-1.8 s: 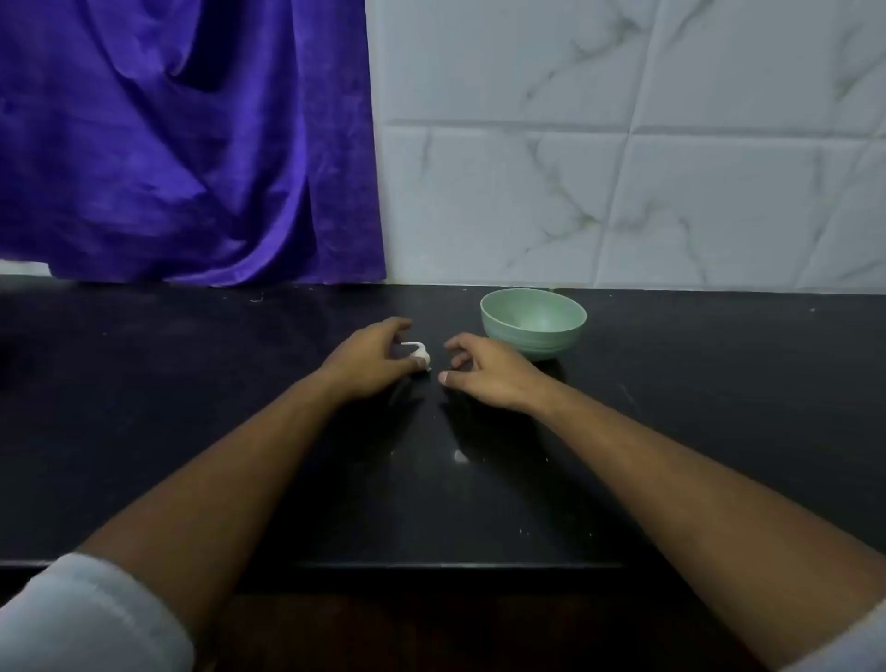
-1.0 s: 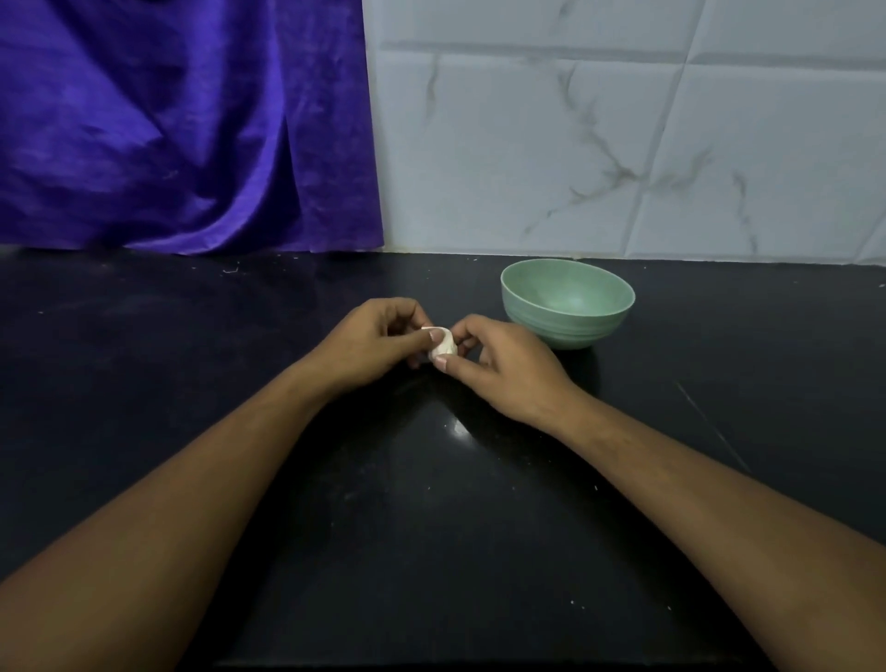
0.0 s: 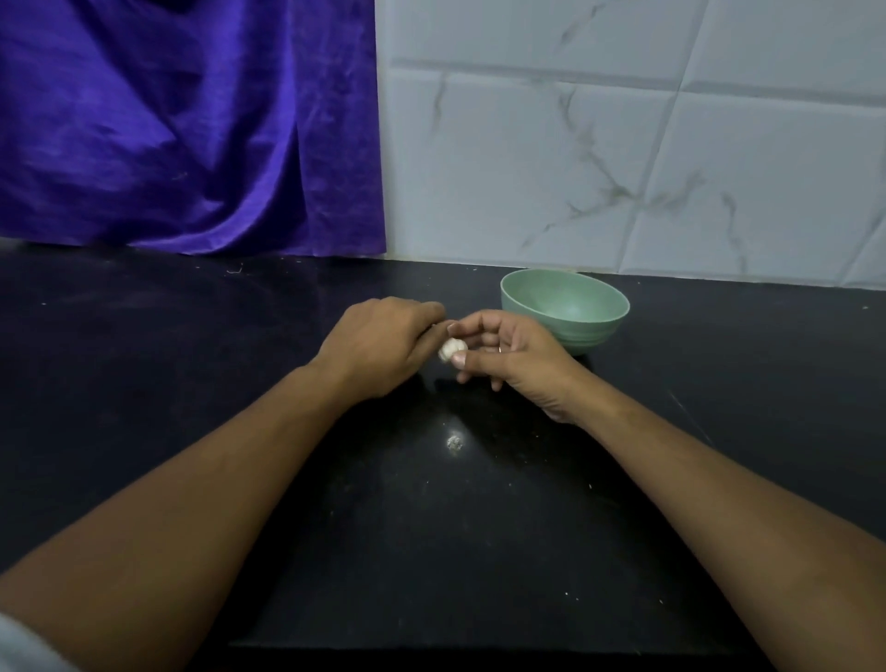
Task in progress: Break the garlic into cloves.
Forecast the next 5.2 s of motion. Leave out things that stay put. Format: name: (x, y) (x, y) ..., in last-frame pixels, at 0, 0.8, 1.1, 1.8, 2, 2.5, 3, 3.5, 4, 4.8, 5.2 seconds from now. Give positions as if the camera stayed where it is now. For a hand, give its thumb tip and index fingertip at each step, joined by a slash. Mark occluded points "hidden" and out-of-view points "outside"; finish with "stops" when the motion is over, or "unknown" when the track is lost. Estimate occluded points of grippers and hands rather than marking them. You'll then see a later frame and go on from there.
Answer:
white garlic bulb: (453, 349) (457, 341) (456, 329) (455, 324) (458, 327) (448, 323) (442, 322) (444, 318) (447, 338) stops
left hand: (451, 322)/(428, 338) (445, 305)/(427, 341) (443, 291)/(437, 334) (448, 288)/(445, 331) (452, 288)/(445, 335) (450, 282)/(437, 340) (440, 287)/(435, 330) (437, 283)/(435, 315) (450, 300)/(429, 336) (446, 302)/(424, 343) (448, 302)/(423, 344)
right hand: (453, 357)/(451, 335) (449, 348)/(442, 343) (453, 338)/(441, 327) (444, 332)/(438, 329) (439, 331)/(443, 334) (437, 331)/(432, 335) (437, 325)/(426, 343) (456, 310)/(434, 324) (456, 339)/(451, 347) (477, 354)/(467, 360) (454, 363)/(459, 369)

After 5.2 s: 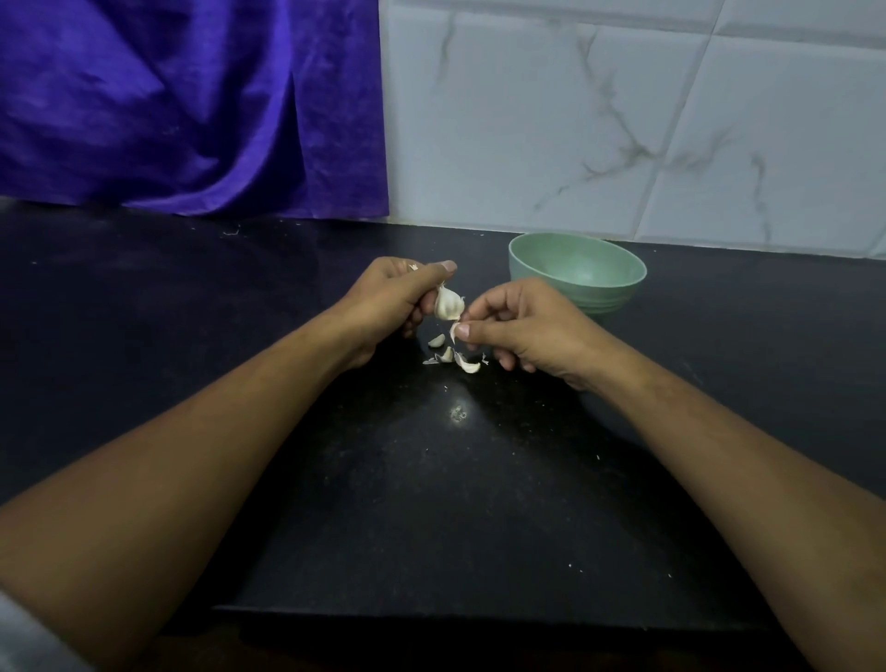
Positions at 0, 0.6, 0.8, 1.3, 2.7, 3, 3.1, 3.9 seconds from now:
white garlic bulb: (448, 303) (437, 294) (429, 285) (444, 298) (461, 292) (457, 292) (455, 293) (461, 306)
left hand: (452, 264)/(425, 308) (435, 253)/(414, 298) (425, 245)/(408, 291) (446, 257)/(422, 304) (459, 259)/(455, 296) (451, 260)/(456, 294) (452, 263)/(455, 298) (464, 278)/(454, 301)
right hand: (457, 328)/(462, 335) (477, 326)/(462, 322) (466, 338)/(432, 337) (464, 303)/(464, 301) (472, 290)/(461, 297) (473, 288)/(463, 293) (469, 291)/(464, 296) (464, 303)/(462, 313)

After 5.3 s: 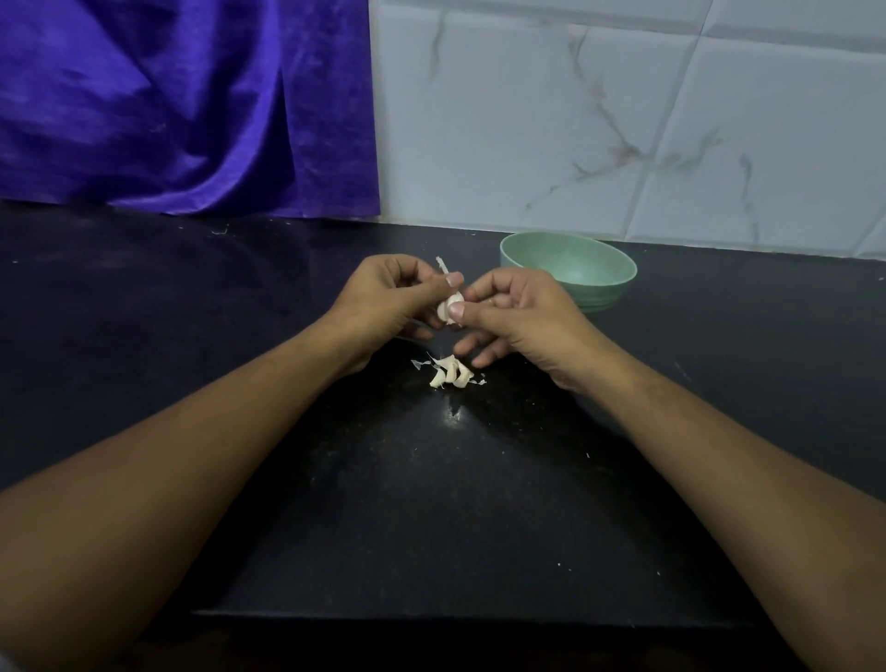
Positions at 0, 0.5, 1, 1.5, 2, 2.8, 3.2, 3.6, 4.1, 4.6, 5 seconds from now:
white garlic bulb: (451, 306) (457, 287) (462, 295) (464, 302) (465, 307) (468, 308) (466, 308) (456, 304) (461, 290) (462, 296) (468, 303)
large garlic clove with a thin tail: hidden hidden hidden hidden hidden (447, 303) (423, 343) (379, 399) stops
left hand: (461, 281)/(447, 296) (464, 294)/(461, 282) (462, 316)/(464, 290) (461, 321)/(474, 298) (455, 305)/(472, 292) (447, 313)/(454, 300) (447, 326)/(436, 327) (461, 301)/(451, 307) (455, 289)/(459, 287) (462, 319)/(462, 294) (457, 314)/(452, 309)
right hand: (451, 312)/(462, 310) (472, 291)/(464, 296) (455, 301)/(465, 297) (458, 305)/(464, 308) (463, 305)/(471, 303) (460, 323)/(465, 305) (461, 322)/(469, 310) (454, 319)/(462, 306) (460, 300)/(466, 293) (458, 302)/(466, 296) (460, 310)/(480, 303)

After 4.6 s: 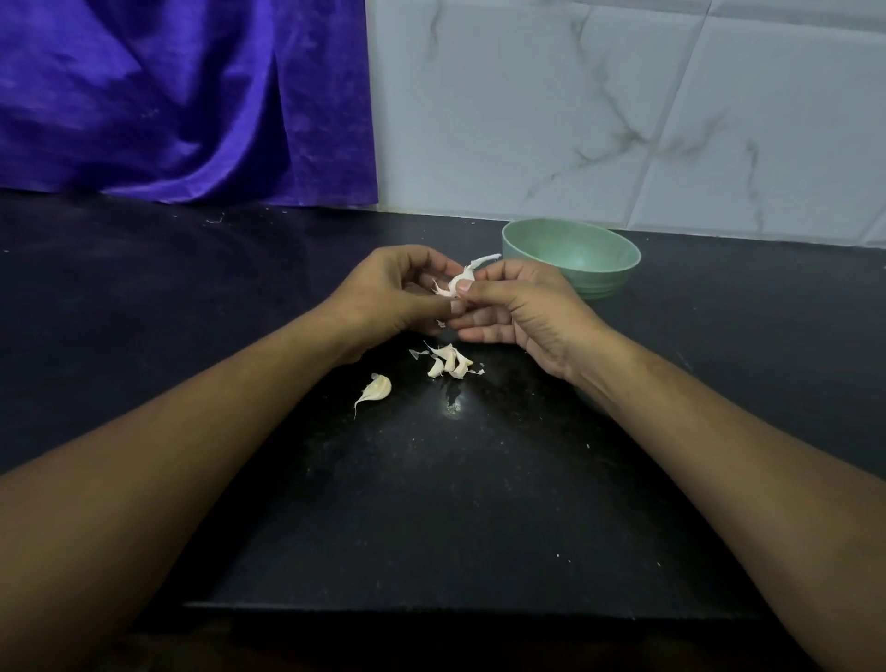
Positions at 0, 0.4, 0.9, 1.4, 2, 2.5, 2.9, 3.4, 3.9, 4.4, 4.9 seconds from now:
white garlic bulb: (461, 284) (467, 292) (460, 294) (454, 294) (452, 282) (457, 279) (455, 277) (444, 271) (449, 267) (464, 273) (466, 264)
left hand: (461, 308)/(460, 283) (456, 303)/(450, 298) (452, 281)/(442, 292) (455, 271)/(439, 292) (447, 258)/(445, 282) (448, 256)/(436, 284) (455, 240)/(439, 302) (446, 227)/(424, 306) (438, 221)/(431, 298) (464, 229)/(442, 301) (463, 220)/(445, 285)
right hand: (457, 290)/(465, 285) (459, 299)/(478, 291) (456, 311)/(464, 292) (453, 301)/(459, 297) (458, 281)/(463, 284) (445, 285)/(456, 303) (446, 280)/(467, 305) (440, 272)/(463, 310) (458, 248)/(464, 293) (465, 231)/(470, 296) (467, 227)/(460, 294)

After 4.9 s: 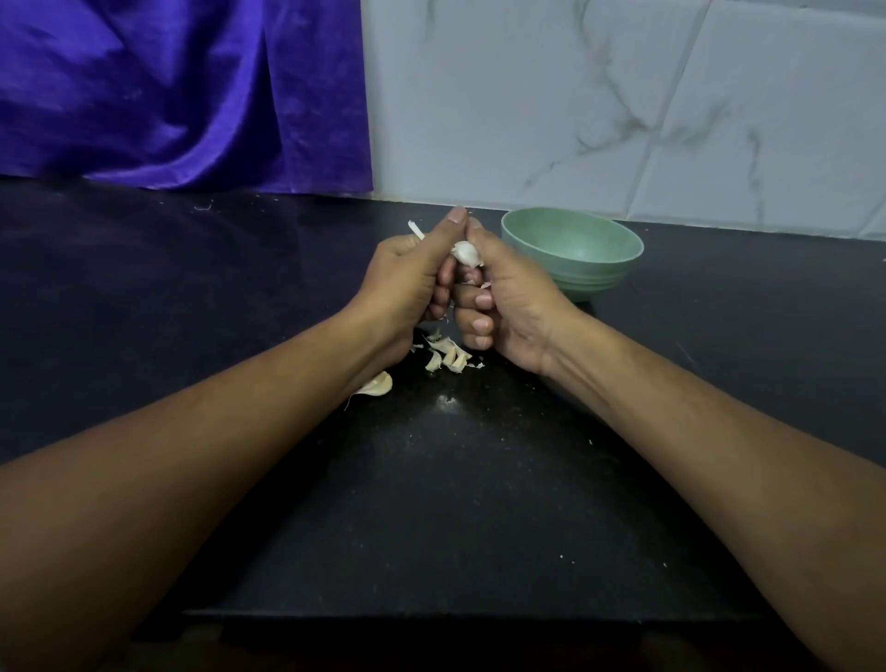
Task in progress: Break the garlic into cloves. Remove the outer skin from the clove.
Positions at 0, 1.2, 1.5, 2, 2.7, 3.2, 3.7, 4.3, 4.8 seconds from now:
white garlic bulb: (465, 254) (456, 279) (464, 283) (455, 275) (444, 274) (454, 276) (453, 278) (459, 274) (447, 276)
left hand: (462, 208)/(443, 275) (431, 221)/(410, 269) (438, 282)/(415, 277) (450, 258)/(440, 283) (446, 247)/(437, 268) (459, 269)/(458, 270) (459, 270)/(465, 264) (462, 267)/(468, 263) (445, 266)/(455, 263)
right hand: (467, 214)/(460, 285) (451, 285)/(447, 271) (451, 299)/(459, 276) (455, 283)/(458, 272) (446, 279)/(446, 279) (467, 271)/(452, 277) (462, 281)/(453, 281) (464, 268)/(464, 275) (470, 301)/(469, 298)

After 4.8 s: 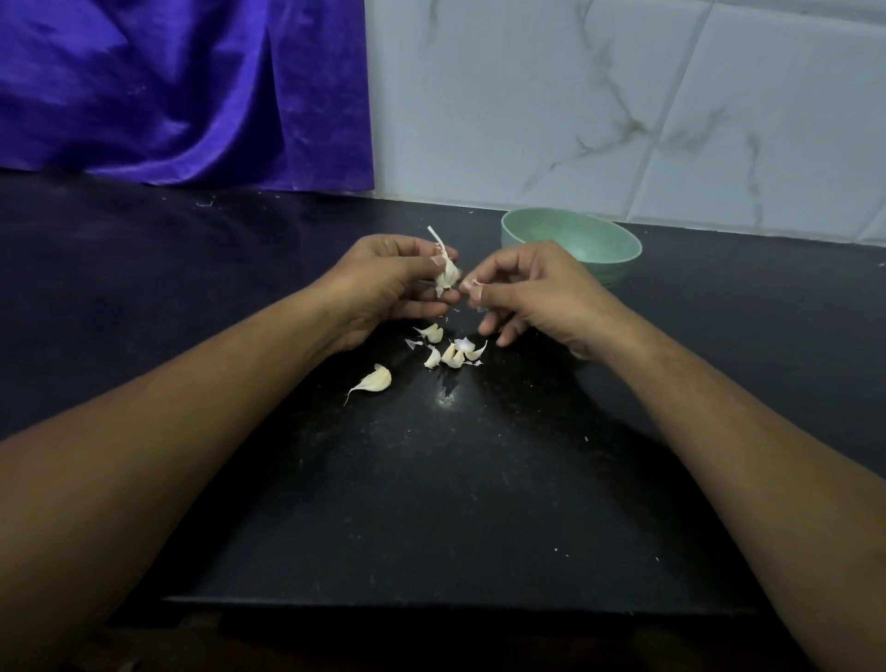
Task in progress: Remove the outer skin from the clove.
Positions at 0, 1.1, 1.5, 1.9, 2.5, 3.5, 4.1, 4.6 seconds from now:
left hand: (445, 265)/(455, 262) (465, 269)/(449, 268) (453, 267)/(445, 269) (453, 270)/(449, 262) (457, 270)/(453, 264) (468, 264)/(462, 262) (466, 258)/(453, 263) (467, 252)/(464, 254)
right hand: (470, 299)/(469, 297) (456, 289)/(460, 278) (460, 280)/(454, 277) (458, 288)/(469, 285) (461, 280)/(467, 278) (459, 288)/(466, 279) (463, 274)/(462, 276) (463, 275)/(463, 269)

